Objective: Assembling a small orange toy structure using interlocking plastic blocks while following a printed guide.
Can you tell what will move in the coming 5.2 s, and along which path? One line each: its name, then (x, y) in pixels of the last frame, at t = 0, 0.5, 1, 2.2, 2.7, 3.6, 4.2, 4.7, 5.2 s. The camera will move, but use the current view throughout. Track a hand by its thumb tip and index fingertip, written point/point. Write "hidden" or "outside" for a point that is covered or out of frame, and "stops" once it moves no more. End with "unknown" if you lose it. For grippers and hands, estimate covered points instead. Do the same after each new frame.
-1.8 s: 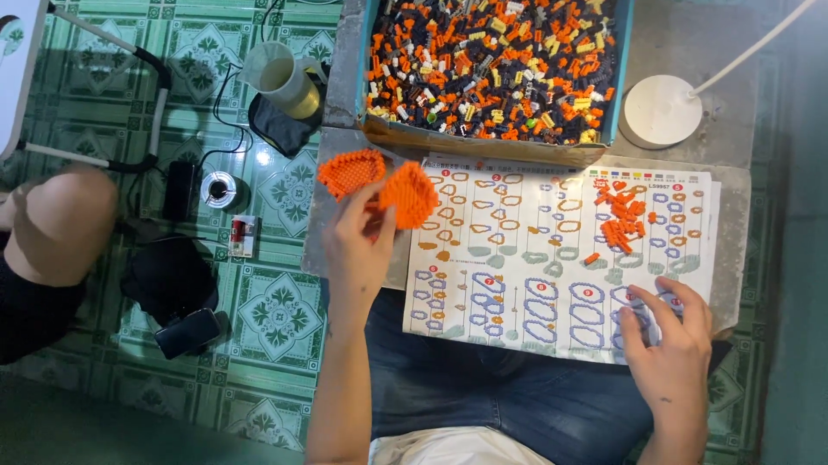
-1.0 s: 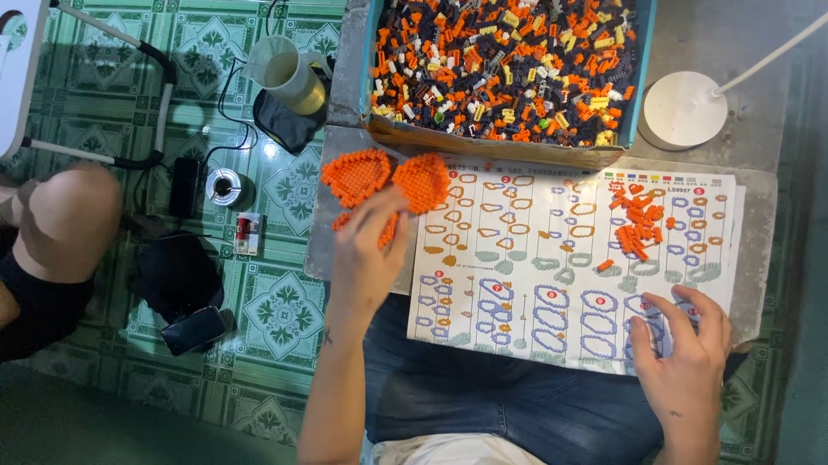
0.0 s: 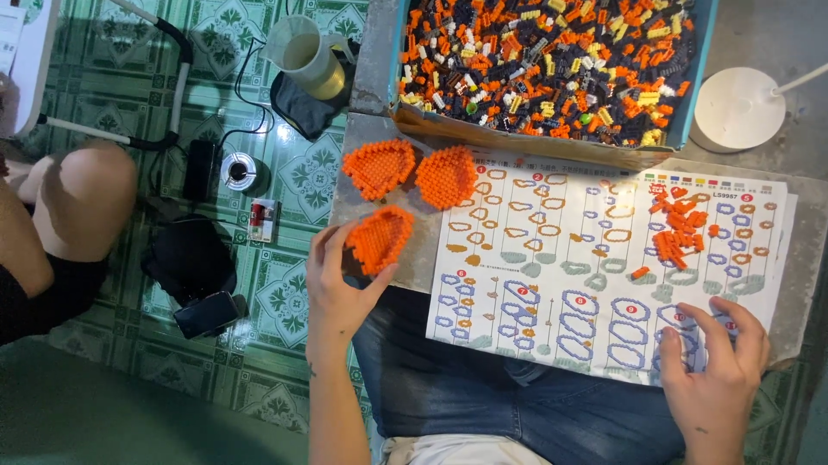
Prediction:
orange block shell, triangular: (379, 168) (379, 168) (379, 168) (379, 168) (379, 168) (379, 168) (379, 168) (376, 166) (370, 222)
orange block shell, oval: (379, 239) (390, 245) (403, 257) (459, 319) (490, 331) (495, 329) (518, 336) (551, 312) (563, 328)
left hand: (393, 270)/(356, 225) (411, 285)/(358, 227) (416, 301)/(368, 247) (476, 366)/(435, 299) (505, 386)/(465, 311) (498, 380)/(462, 323) (505, 381)/(484, 348) (377, 212)/(350, 144) (377, 261)/(334, 209)
right hand: (673, 339)/(684, 312) (677, 337)/(688, 312) (677, 337)/(689, 313) (608, 351)/(609, 332) (515, 371)/(517, 348) (523, 365)/(524, 341) (513, 396)/(528, 352) (558, 364)/(572, 334) (564, 380)/(587, 355)

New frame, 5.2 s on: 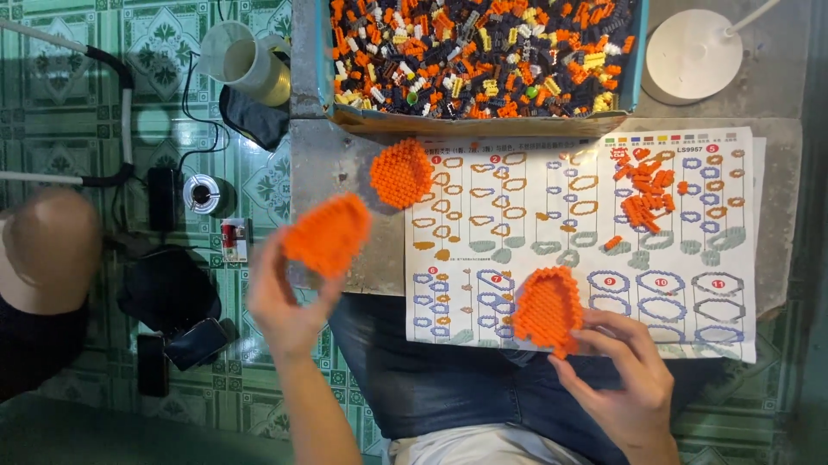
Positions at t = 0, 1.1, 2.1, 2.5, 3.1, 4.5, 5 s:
orange block shell, triangular: (326, 235) (427, 265) (421, 260) (419, 260) (421, 261) (343, 222) (364, 275)
orange block shell, oval: (549, 310) (512, 305) (510, 304) (508, 302) (505, 307) (489, 313) (387, 257)
left hand: (344, 272)/(289, 226) (416, 303)/(396, 239) (409, 294)/(391, 241) (405, 287)/(395, 241) (409, 291)/(396, 245) (346, 266)/(315, 220) (392, 307)/(359, 264)
right hand: (558, 362)/(577, 334) (514, 357)/(535, 329) (507, 354)/(527, 313) (512, 353)/(526, 321) (512, 359)/(524, 328) (495, 368)/(508, 342) (400, 316)/(410, 274)

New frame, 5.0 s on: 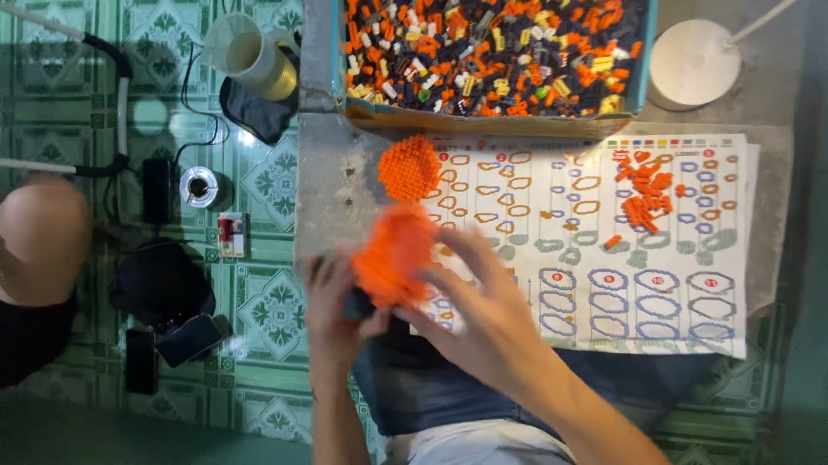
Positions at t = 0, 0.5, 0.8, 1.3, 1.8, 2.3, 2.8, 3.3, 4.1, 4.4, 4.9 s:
orange block shell, rounded: (409, 169) (409, 169) (409, 169) (409, 169) (394, 171) (380, 177) (342, 165) stops
orange block shell, triangular: (367, 274) (454, 271) (458, 269) (440, 277) (451, 282) (524, 304) (517, 299) (529, 285) (537, 277) stops
orange block shell, oval: (399, 252) (348, 183) (332, 182) (331, 167) (331, 167) (331, 167) hidden hidden hidden hidden hidden
small orange brick: (612, 242) (612, 242) (612, 242) (612, 242) (612, 242) (612, 242) (612, 242) (616, 247) (570, 286) (548, 304) (461, 240)
left hand: (393, 306)/(362, 263) (426, 318)/(410, 280) (431, 318)/(413, 278) (383, 259)/(385, 239) (397, 213)/(383, 189) (380, 212)/(372, 204) (360, 219)/(357, 216) (510, 330)/(508, 302) (541, 334)/(540, 302) (528, 322)/(535, 307) (455, 253)/(457, 237)
right hand: (405, 312)/(418, 270) (367, 217)/(369, 203) (344, 223)/(354, 196) (542, 281)/(539, 258) (468, 321)/(469, 298) (542, 347)/(537, 327) (530, 342)/(527, 319) (631, 282)/(621, 250) (551, 332)/(554, 319) (548, 332)/(555, 319) (633, 227)/(649, 211)

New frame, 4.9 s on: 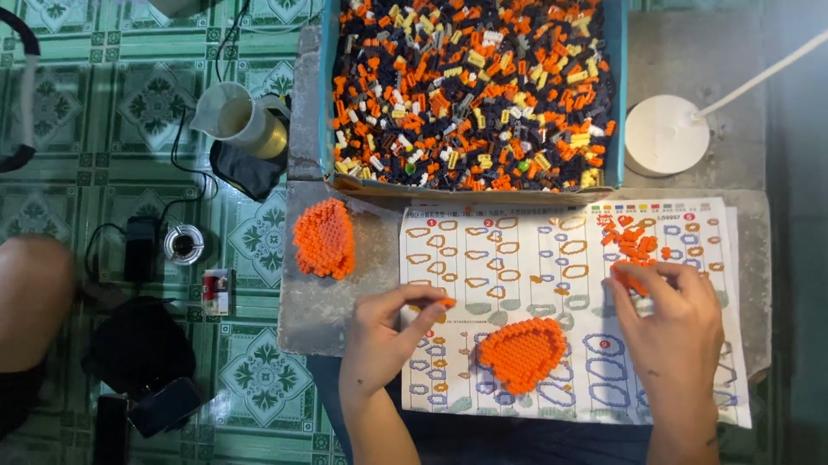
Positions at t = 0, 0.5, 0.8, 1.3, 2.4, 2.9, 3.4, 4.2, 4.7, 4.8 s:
small orange brick: (446, 302) (432, 298) (442, 303) (452, 298) (462, 287) (462, 287) (459, 296) (437, 308) stops
small orange brick: hidden (624, 286) (581, 319) (573, 337) (585, 363) (643, 346) (617, 367) (605, 368) (601, 361) (595, 364)
left hand: (440, 312)/(442, 296) (431, 311)/(427, 295) (442, 318)/(439, 301) (453, 309)/(456, 288) (559, 409)/(580, 397) (516, 334)/(539, 316) (458, 306)/(462, 293) (440, 316)/(434, 301) (428, 313)/(429, 293) (429, 316)/(429, 297)
right hand: (612, 284)/(626, 269) (622, 301)/(627, 271) (588, 333)/(587, 308) (585, 341)/(584, 320) (596, 374)/(593, 359) (650, 355)/(649, 347) (626, 366)/(628, 354) (618, 375)/(620, 356) (606, 376)/(605, 348) (602, 378)/(597, 357)

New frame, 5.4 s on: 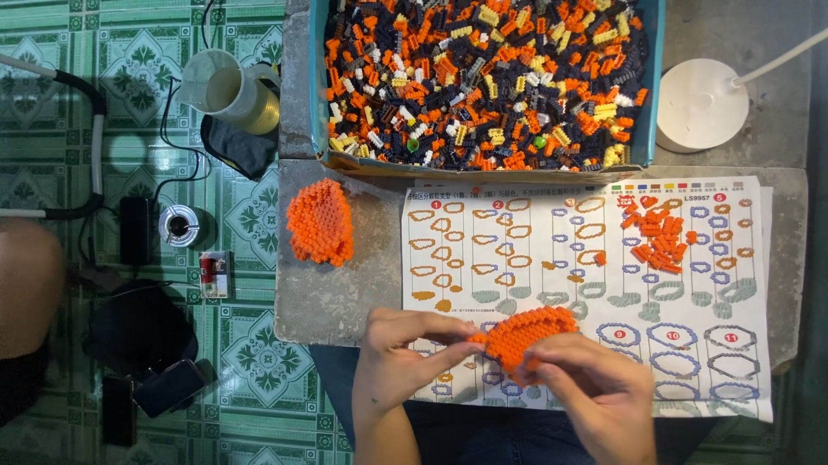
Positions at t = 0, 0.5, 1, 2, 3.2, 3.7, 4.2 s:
small orange brick: (477, 338) (496, 352) (499, 355) (495, 358) (470, 334) stops
small orange brick: (532, 364) (509, 358) (508, 359) (506, 363) (491, 341) stops
left hand: (477, 355)/(471, 332) (493, 366)/(488, 347) (490, 370)/(489, 350) (490, 378)/(494, 353) (478, 356)/(475, 325) stops
right hand: (538, 373)/(531, 355) (514, 366)/(508, 347) (510, 370)/(510, 351) (510, 381)/(511, 365) (506, 355)/(500, 335) (501, 352)/(496, 334) (497, 351)/(496, 332)

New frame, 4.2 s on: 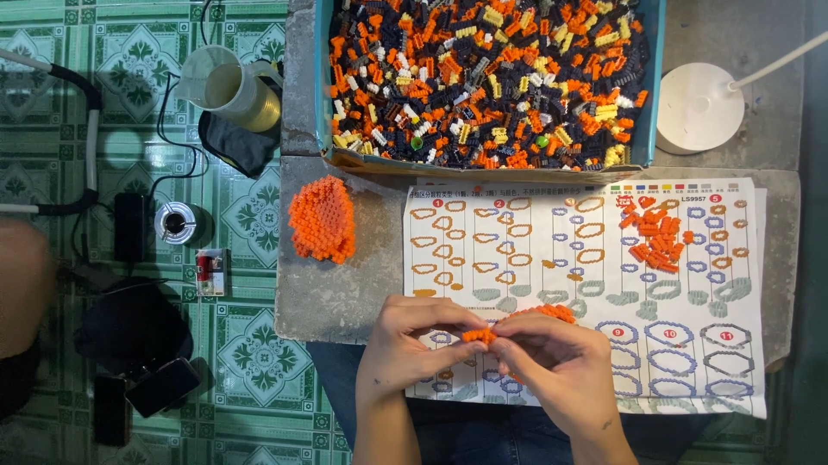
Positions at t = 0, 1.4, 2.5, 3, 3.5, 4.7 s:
small orange brick: (475, 336) (476, 341) (470, 350) (468, 356) (471, 357) (458, 319)
small orange brick: (488, 336) (486, 340) (481, 354) (478, 360) (479, 362) (467, 323)
left hand: (483, 355)/(483, 327) (478, 359)/(483, 331) (469, 369)/(478, 349) (470, 380)/(476, 355) (470, 378)/(478, 355) (461, 334)/(465, 319)
right hand: (497, 350)/(497, 332) (494, 355)/(495, 337) (485, 375)/(491, 352) (482, 379)/(488, 348) (487, 379)/(489, 365) (652, 239)/(655, 212)

